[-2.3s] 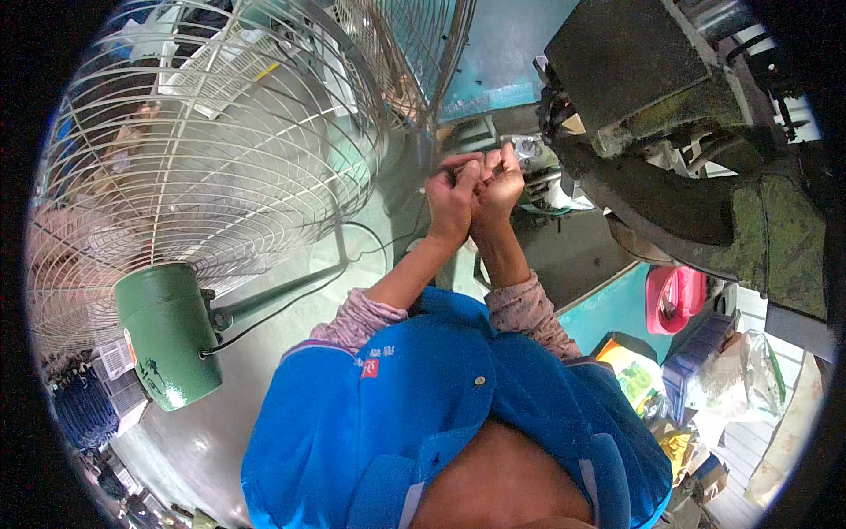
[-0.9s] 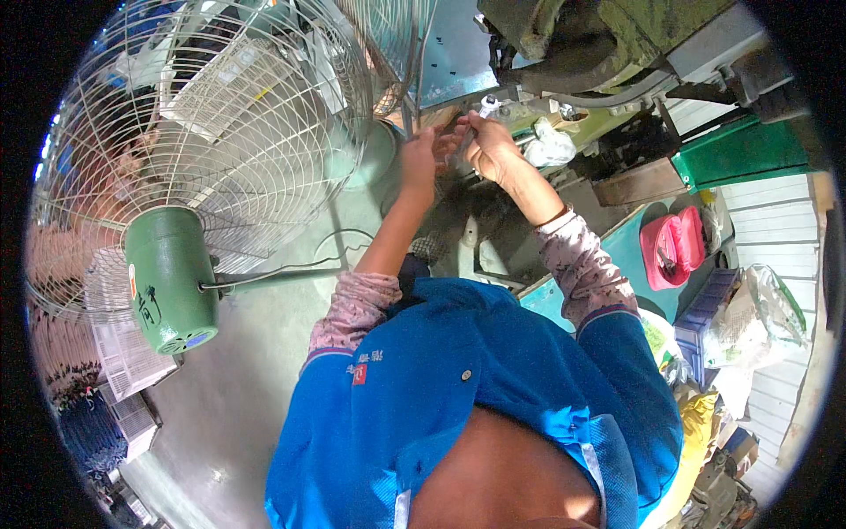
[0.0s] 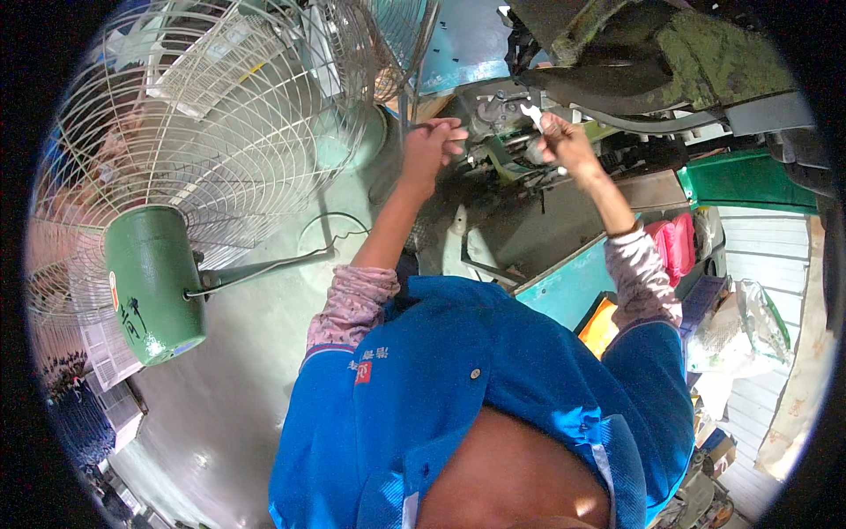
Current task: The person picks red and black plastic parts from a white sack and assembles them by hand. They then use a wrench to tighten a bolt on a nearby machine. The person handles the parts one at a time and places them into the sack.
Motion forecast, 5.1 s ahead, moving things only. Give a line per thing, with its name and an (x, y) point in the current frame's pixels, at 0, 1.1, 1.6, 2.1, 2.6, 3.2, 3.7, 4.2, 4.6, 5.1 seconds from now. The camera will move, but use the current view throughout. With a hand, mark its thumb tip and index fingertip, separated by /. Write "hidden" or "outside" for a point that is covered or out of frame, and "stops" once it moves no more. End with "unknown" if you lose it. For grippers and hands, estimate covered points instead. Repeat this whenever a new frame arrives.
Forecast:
silver open-end wrench: (541, 124) hidden hidden hidden hidden hidden hidden hidden hidden (494, 91)
black hex key: (422, 127) (457, 113) (481, 98) (486, 98) (485, 95) (473, 91) (463, 91) (464, 86) (468, 86) hidden
left hand: (447, 123)/(458, 122) (482, 118)/(485, 114) (502, 113)/(491, 99) (504, 104)/(492, 95) (509, 99)/(490, 82) (495, 91)/(477, 85) (485, 93)/(469, 93) (483, 89)/(471, 77) (484, 92)/(471, 86) (475, 96)/(455, 103)
right hand: (544, 120)/(543, 134) (517, 85)/(521, 75) (516, 86)/(515, 72) (503, 81)/(498, 65) (518, 95)/(505, 83) (511, 90)/(507, 75) (494, 78)/(495, 71) (501, 78)/(505, 76) (497, 82)/(500, 75) (502, 75)/(503, 57)

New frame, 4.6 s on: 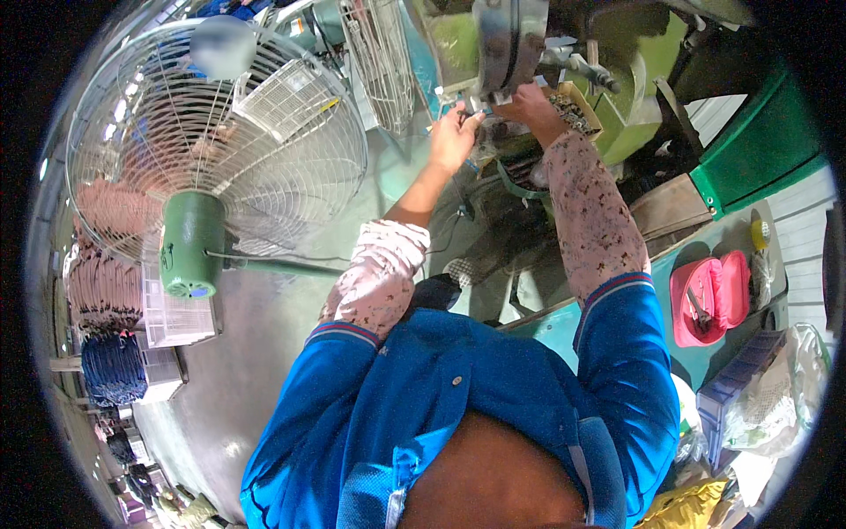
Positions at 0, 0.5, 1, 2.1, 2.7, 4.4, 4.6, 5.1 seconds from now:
black hex key: (465, 115) hidden hidden hidden hidden (468, 129) (474, 131) (466, 121)
left hand: (479, 118)/(471, 115) (473, 124)/(458, 132) (468, 140)/(479, 116) (442, 107)/(453, 102) (443, 112)/(454, 109) (479, 129)/(482, 115) (486, 134)/(489, 118) (478, 121)/(483, 112)
right hand: (496, 109)/(500, 101) (510, 103)/(509, 85) (499, 93)/(498, 86) (515, 61)/(503, 73) (509, 67)/(500, 78) (572, 96)/(563, 101) (578, 100)/(569, 105) (562, 84)/(554, 89)

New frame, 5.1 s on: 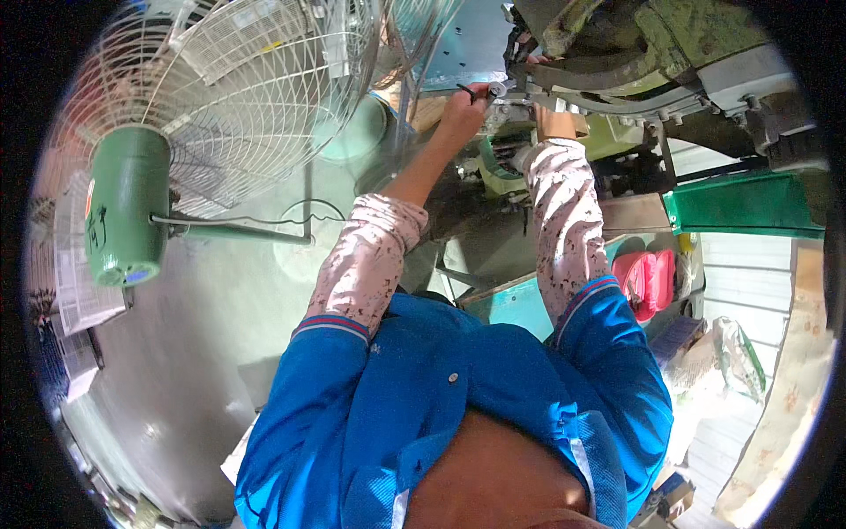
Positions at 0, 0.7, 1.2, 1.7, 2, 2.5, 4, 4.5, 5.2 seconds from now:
silver open-end wrench: hidden (530, 109) (557, 140) (503, 167) (508, 156) (476, 134) (482, 109) (482, 112) (456, 120)
black hex key: (468, 93) (471, 100) (477, 120) (479, 131) (484, 122) (468, 97) (427, 115) (426, 116) (422, 132)
left hand: (483, 97)/(487, 88) (486, 106)/(496, 95) (487, 115)/(494, 101) (507, 133)/(514, 144) (508, 119)/(517, 133) (487, 103)/(495, 120) (445, 108)/(454, 104) (446, 110)/(455, 109) (439, 124)/(436, 137)
right hand: (556, 80)/(548, 83) (572, 98)/(566, 100) (590, 154)/(590, 151) (530, 168)/(511, 170) (512, 148)/(493, 157) (476, 118)/(459, 130) (486, 96)/(460, 111) (487, 104)/(462, 120) (477, 99)/(452, 109)

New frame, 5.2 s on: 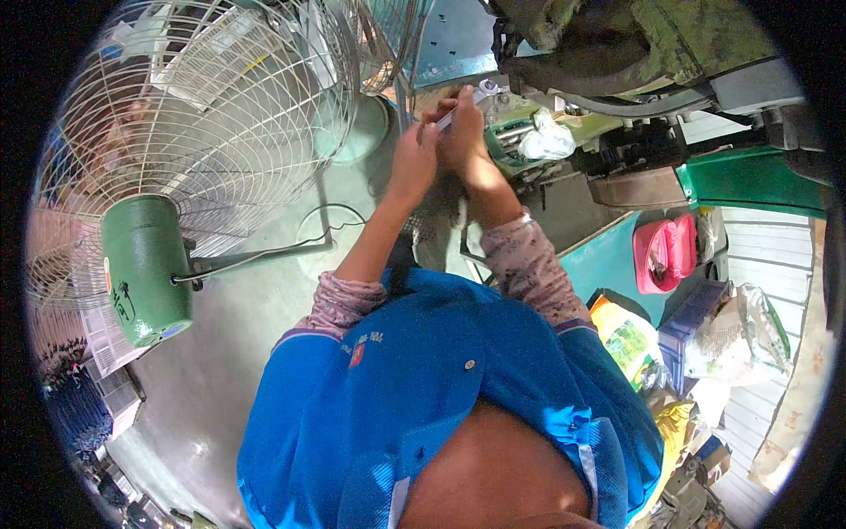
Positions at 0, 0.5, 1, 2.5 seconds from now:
silver open-end wrench: (452, 115) hidden hidden (484, 144)
left hand: (436, 123)/(436, 135) (438, 144)/(441, 148) (437, 140)/(436, 149) (446, 97)/(449, 90)
right hand: (470, 90)/(447, 104) (418, 119)/(412, 95) (414, 133)/(416, 113) (477, 145)/(462, 146)

